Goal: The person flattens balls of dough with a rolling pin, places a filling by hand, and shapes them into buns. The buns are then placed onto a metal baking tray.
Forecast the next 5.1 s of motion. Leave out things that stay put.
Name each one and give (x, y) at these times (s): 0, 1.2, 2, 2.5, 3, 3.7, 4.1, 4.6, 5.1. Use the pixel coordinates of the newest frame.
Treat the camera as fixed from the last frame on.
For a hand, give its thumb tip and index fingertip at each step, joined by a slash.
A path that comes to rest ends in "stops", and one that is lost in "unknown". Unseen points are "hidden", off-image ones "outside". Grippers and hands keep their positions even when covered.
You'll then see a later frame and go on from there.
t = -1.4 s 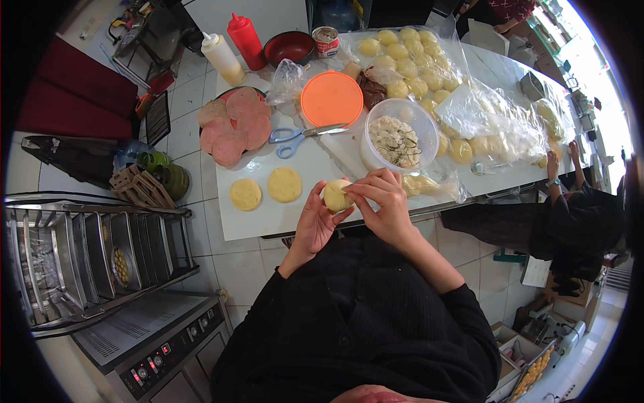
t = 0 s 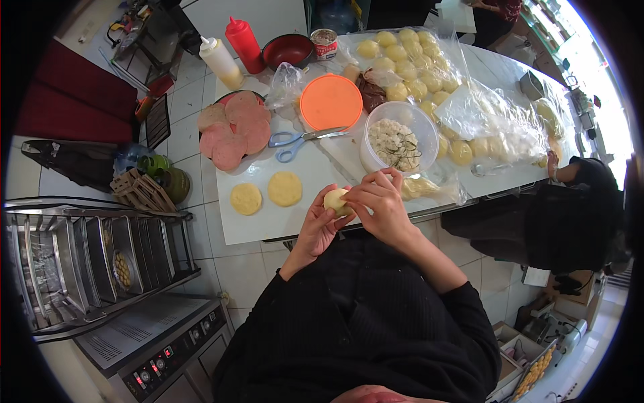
yellow dough bun: (337, 201) (331, 190) (318, 184) (322, 186) (313, 189) stops
left hand: (330, 209)/(335, 184) (319, 194)/(324, 175) (310, 188)/(314, 169) (322, 206)/(321, 166) (283, 212)/(273, 169) (287, 208)/(282, 180) (285, 198)/(284, 188) (277, 192)/(276, 179) (281, 191)/(270, 174)
right hand: (350, 206)/(348, 194) (345, 190)/(343, 184) (331, 182)/(330, 170) (337, 206)/(331, 175) (308, 202)/(299, 165) (302, 193)/(290, 178) (295, 192)/(288, 188) (298, 195)/(289, 191) (294, 184)/(287, 179)

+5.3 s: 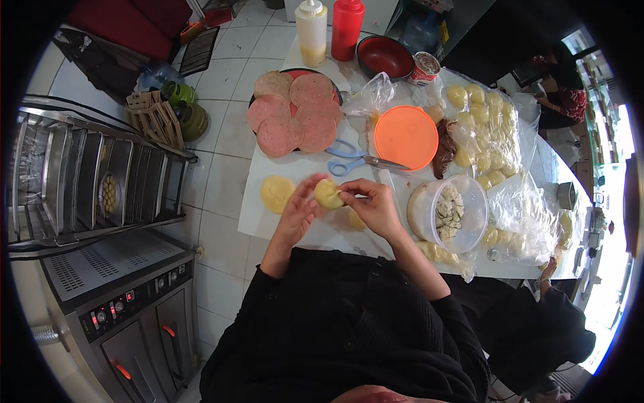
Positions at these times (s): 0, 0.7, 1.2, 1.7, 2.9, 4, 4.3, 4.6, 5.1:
yellow dough piece: (328, 194) (347, 209) (357, 226) (358, 216) (364, 216) (364, 219) (358, 212) (362, 215) (364, 221)
left hand: (319, 202)/(316, 175) (329, 199)/(346, 191) (338, 204)/(359, 213) (346, 214)/(351, 197) (344, 216)/(355, 194) (347, 219)/(360, 196) (339, 212)/(348, 190) (341, 212)/(354, 190) (342, 220)/(354, 198)
right hand: (342, 200)/(340, 187) (359, 217)/(358, 206) (368, 226)/(367, 216) (370, 220)/(373, 209) (376, 220)/(378, 211) (375, 228)/(374, 218) (377, 226)/(377, 210) (370, 223)/(373, 213) (376, 226)/(377, 220)

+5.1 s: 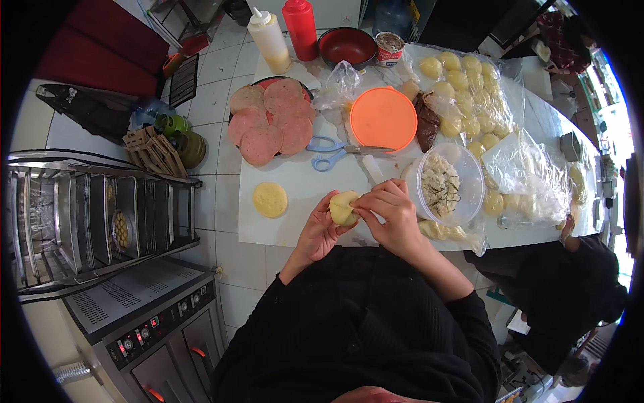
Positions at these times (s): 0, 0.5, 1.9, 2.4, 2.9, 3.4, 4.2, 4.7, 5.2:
left hand: (327, 213)/(337, 189) (338, 219)/(336, 196) (329, 201)/(346, 185) (343, 214)/(332, 188) (325, 202)/(332, 179) (328, 210)/(336, 181) (338, 220)/(334, 188) (349, 225)/(339, 193) (331, 208)/(332, 177)
right hand: (359, 212)/(358, 205) (362, 204)/(362, 198) (357, 205)/(354, 194) (352, 203)/(352, 196) (352, 203)/(347, 195) (352, 206)/(351, 198) (355, 206)/(355, 198) (354, 207)/(356, 198) (354, 206)/(351, 195)

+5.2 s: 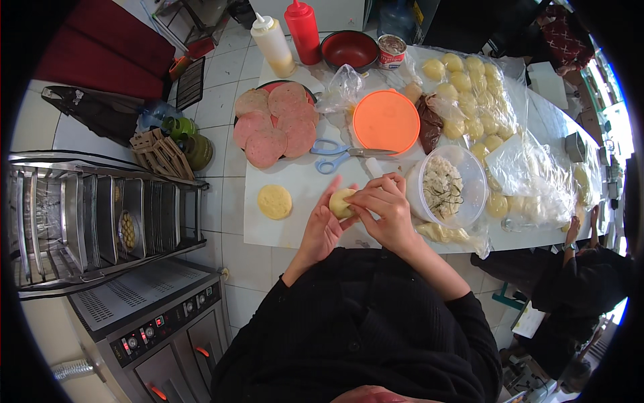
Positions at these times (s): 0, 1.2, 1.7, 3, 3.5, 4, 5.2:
yellow dough piece: (342, 204) (334, 205) (325, 205) stops
yellow dough piece: (275, 201) (275, 201) (275, 201) (270, 201) (267, 204) (275, 203) (310, 206)
left hand: (333, 210)/(335, 180) (333, 212)/(328, 191) (330, 220)/(322, 188) (281, 216)/(270, 197) (272, 208)/(272, 200) (280, 212)/(267, 188) (299, 199)/(319, 189)
right hand: (356, 208)/(352, 197) (348, 202)/(349, 190) (354, 218)/(352, 192) (293, 203)/(279, 190) (289, 208)/(286, 203) (293, 204)/(288, 198) (331, 197)/(329, 188)

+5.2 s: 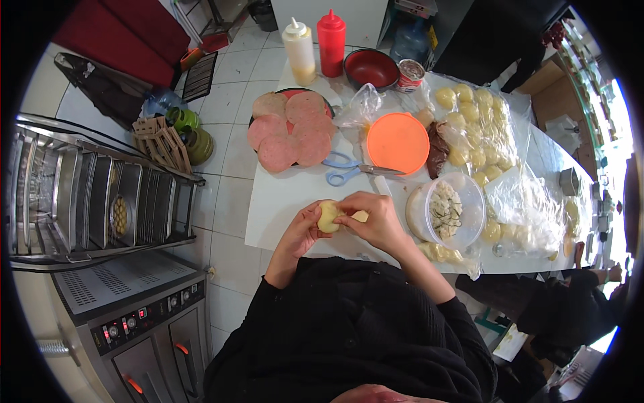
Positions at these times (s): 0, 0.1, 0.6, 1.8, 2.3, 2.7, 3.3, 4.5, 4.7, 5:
yellow dough piece: (328, 216) (338, 217) (353, 215) (366, 218) (366, 222) (367, 230) (370, 220) (369, 212) (365, 213) (358, 209)
left hand: (311, 208)/(330, 200) (323, 206)/(344, 204) (340, 212)/(352, 203) (354, 217)/(362, 195) (350, 207)/(369, 204) (352, 211)/(372, 221) (353, 210)/(369, 197) (354, 215)/(356, 188) (349, 211)/(361, 194) (343, 208)/(357, 194)
right hand: (344, 209)/(344, 200) (351, 214)/(349, 206) (367, 210)/(370, 200) (379, 223)/(375, 213) (378, 226)/(376, 218) (377, 233)/(375, 223) (382, 220)/(381, 212) (375, 219)/(377, 209) (373, 220)/(372, 210) (372, 222)/(370, 209)

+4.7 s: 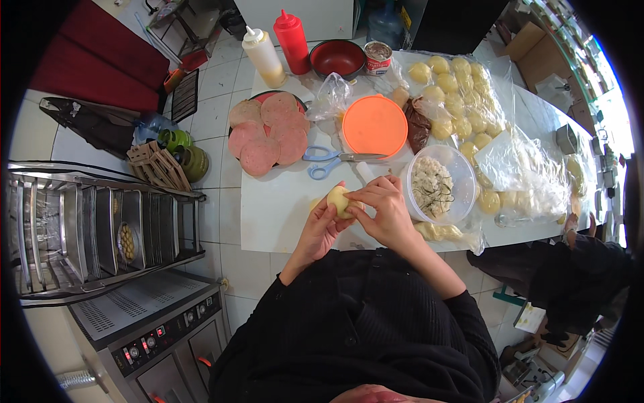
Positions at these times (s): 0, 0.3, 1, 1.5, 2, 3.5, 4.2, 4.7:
left hand: (328, 202)/(341, 183) (322, 200)/(337, 184) (331, 205)/(338, 184) (340, 214)/(331, 182) (338, 210)/(337, 183) (334, 218)/(339, 187) (339, 214)/(339, 191) (333, 214)/(342, 189)

